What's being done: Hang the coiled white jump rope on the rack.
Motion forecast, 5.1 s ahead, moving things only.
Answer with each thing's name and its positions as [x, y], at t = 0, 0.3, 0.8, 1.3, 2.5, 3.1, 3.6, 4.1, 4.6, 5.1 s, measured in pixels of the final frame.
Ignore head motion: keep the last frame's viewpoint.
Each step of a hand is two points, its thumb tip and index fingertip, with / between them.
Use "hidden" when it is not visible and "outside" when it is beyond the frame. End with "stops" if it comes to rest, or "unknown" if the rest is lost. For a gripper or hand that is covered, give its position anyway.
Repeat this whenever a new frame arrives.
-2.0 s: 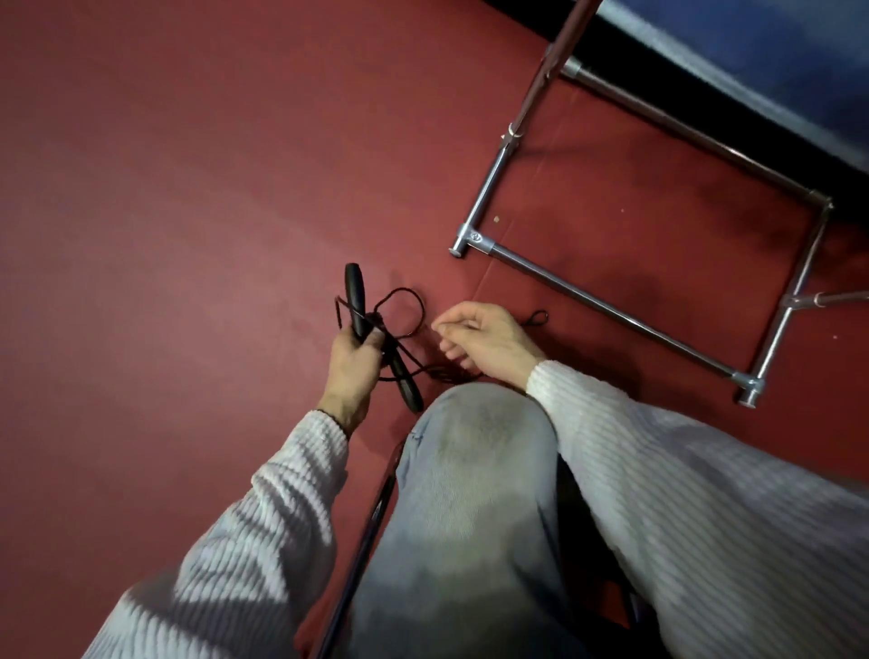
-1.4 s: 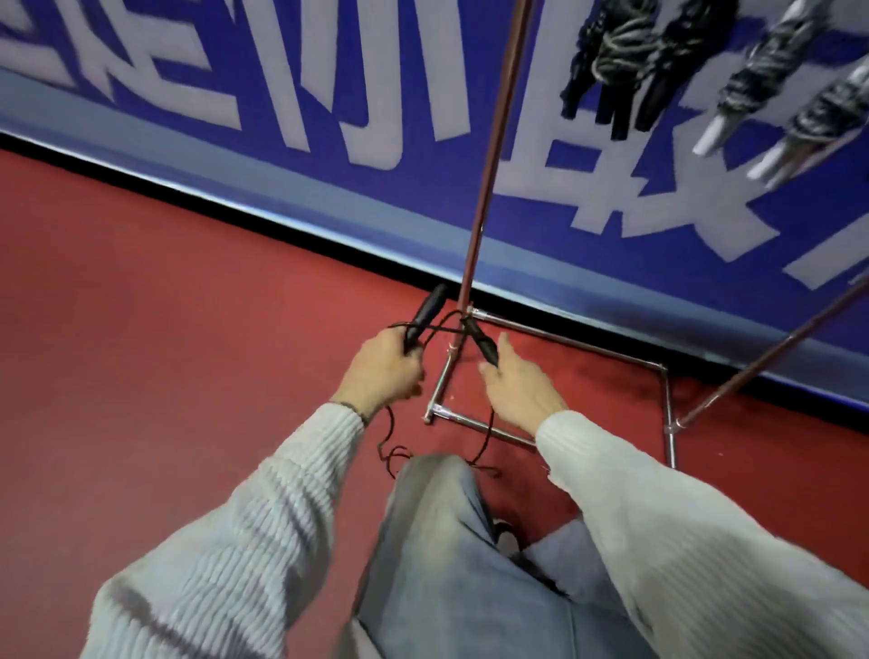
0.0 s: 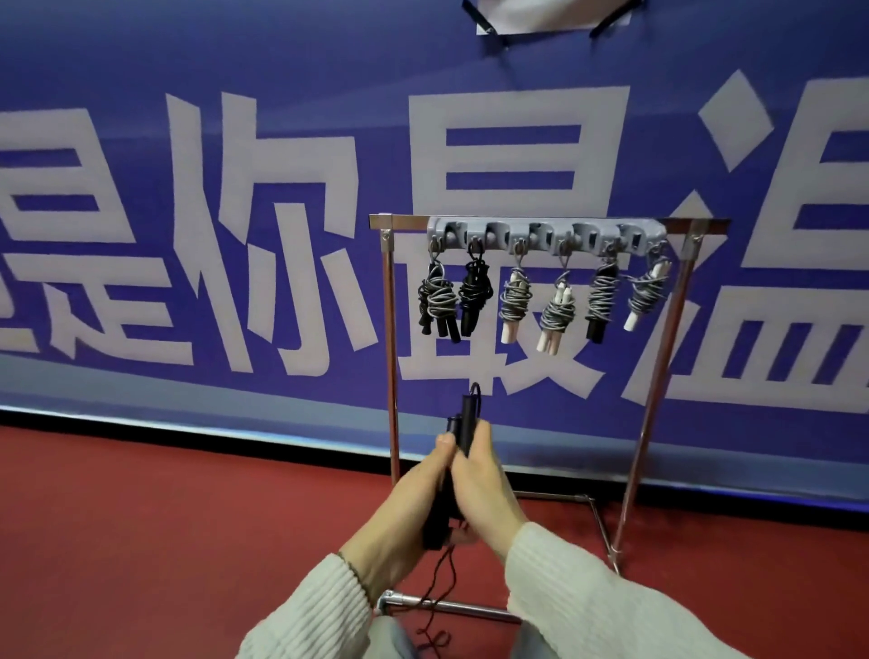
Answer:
black jump rope: [452, 469] [415, 489] [402, 528] [409, 534] [378, 442] [432, 544] [360, 434] [475, 579] [472, 566] [422, 487]
left hand: [454, 436]/[493, 461] [446, 477]/[442, 493] [449, 484]/[443, 499] [461, 491]/[460, 505] [395, 420]/[411, 436] [440, 548]/[449, 528] [346, 420]/[363, 421] [470, 596]/[477, 572] [465, 573]/[470, 569] [417, 492]/[399, 498]
right hand: [446, 434]/[450, 434] [461, 422]/[464, 442] [427, 449]/[406, 453] [424, 457]/[424, 473] [458, 484]/[445, 477] [455, 428]/[474, 439] [505, 442]/[498, 469] [487, 441]/[485, 453] [460, 501]/[488, 507] [449, 576]/[459, 567]

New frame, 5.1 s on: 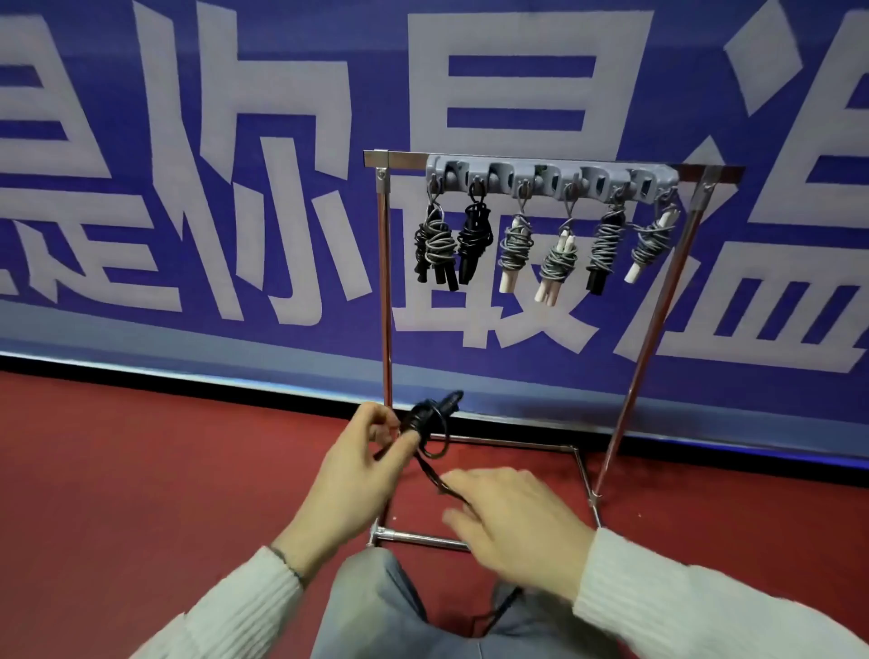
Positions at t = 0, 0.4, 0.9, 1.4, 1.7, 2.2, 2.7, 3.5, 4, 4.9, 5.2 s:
black jump rope: [418, 425] [451, 473] [468, 494] [478, 532] [395, 414] [377, 385] [399, 416] [374, 421] [416, 469] [461, 435] [483, 431]
left hand: [413, 430]/[395, 436] [427, 483]/[420, 468] [452, 508]/[444, 488] [455, 532]/[445, 515] [388, 417]/[379, 420] [385, 392]/[384, 392] [395, 422]/[402, 414] [360, 444]/[383, 421] [417, 471]/[405, 461] [443, 464]/[441, 411] [461, 476]/[464, 406]
right hand: [444, 508]/[453, 500] [452, 450]/[460, 453] [472, 454]/[479, 447] [474, 459]/[480, 457] [463, 512]/[462, 517] [454, 497]/[465, 513] [462, 480]/[461, 521] [455, 545]/[435, 542] [449, 517]/[466, 520] [478, 445]/[460, 423] [471, 431]/[460, 411]

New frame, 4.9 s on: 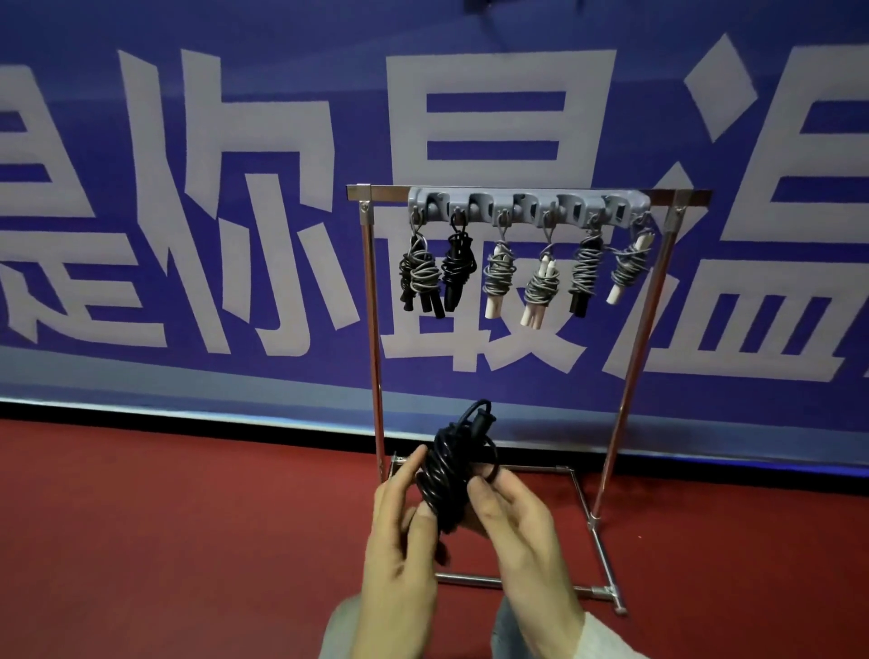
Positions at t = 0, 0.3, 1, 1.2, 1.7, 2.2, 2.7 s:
black jump rope: [449, 472] [471, 466] [479, 381] [503, 343] [467, 312] [439, 255] [454, 253]
left hand: [432, 503]/[428, 447] [451, 515]/[451, 441] [476, 322]/[487, 317] [489, 274]/[505, 279] [468, 246]/[472, 258] [448, 199]/[453, 208] [449, 202]/[454, 203]
right hand: [467, 482]/[448, 458] [459, 467]/[449, 445] [492, 350]/[484, 383] [511, 301]/[518, 322] [473, 282]/[478, 286] [456, 227]/[454, 204] [467, 210]/[468, 202]

